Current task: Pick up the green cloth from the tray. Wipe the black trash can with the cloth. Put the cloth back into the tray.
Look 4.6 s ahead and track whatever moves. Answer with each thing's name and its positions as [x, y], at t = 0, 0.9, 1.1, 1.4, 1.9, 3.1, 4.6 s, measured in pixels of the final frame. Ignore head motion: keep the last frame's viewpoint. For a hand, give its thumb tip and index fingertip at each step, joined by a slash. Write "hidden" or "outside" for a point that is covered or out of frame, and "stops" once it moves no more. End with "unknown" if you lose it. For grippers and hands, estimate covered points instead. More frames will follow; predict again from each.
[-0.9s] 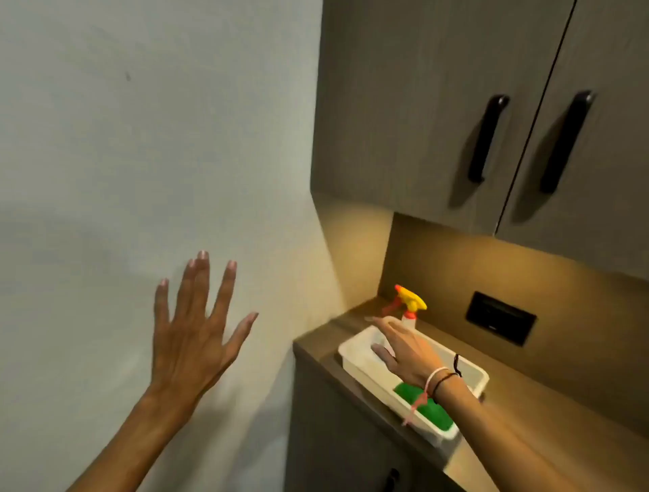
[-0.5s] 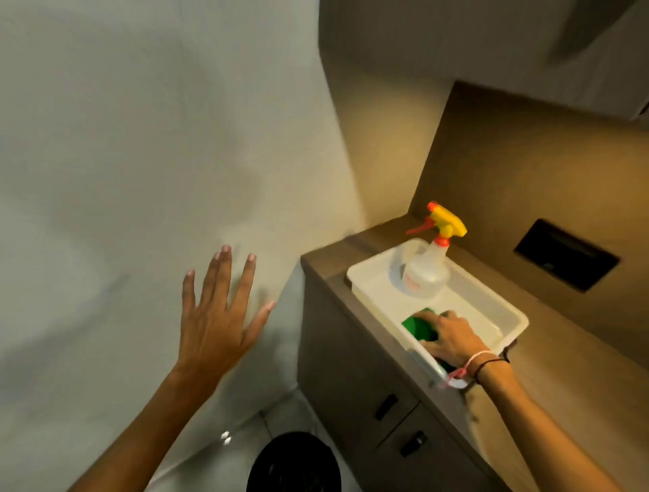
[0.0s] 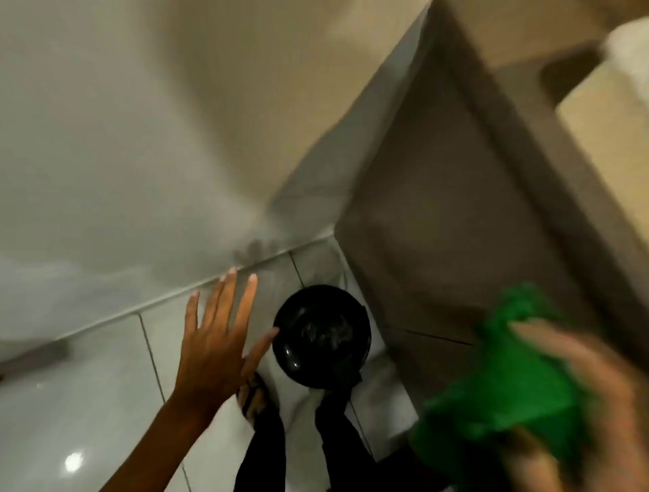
green cloth: [504, 391] [336, 356] [330, 305] [346, 332] [328, 308] [329, 380] [287, 386]
left hand: [276, 328]/[251, 285] [307, 363]/[286, 314] [307, 365]/[285, 313] [308, 362]/[285, 314] [309, 362]/[286, 313] [351, 380]/[334, 360] [318, 277]/[321, 279]
right hand: [434, 362]/[435, 319] [328, 367]/[330, 344] [317, 312]/[327, 295] [338, 342]/[345, 322] [313, 317]/[323, 296] [342, 312]/[341, 296] [335, 421]/[282, 329]

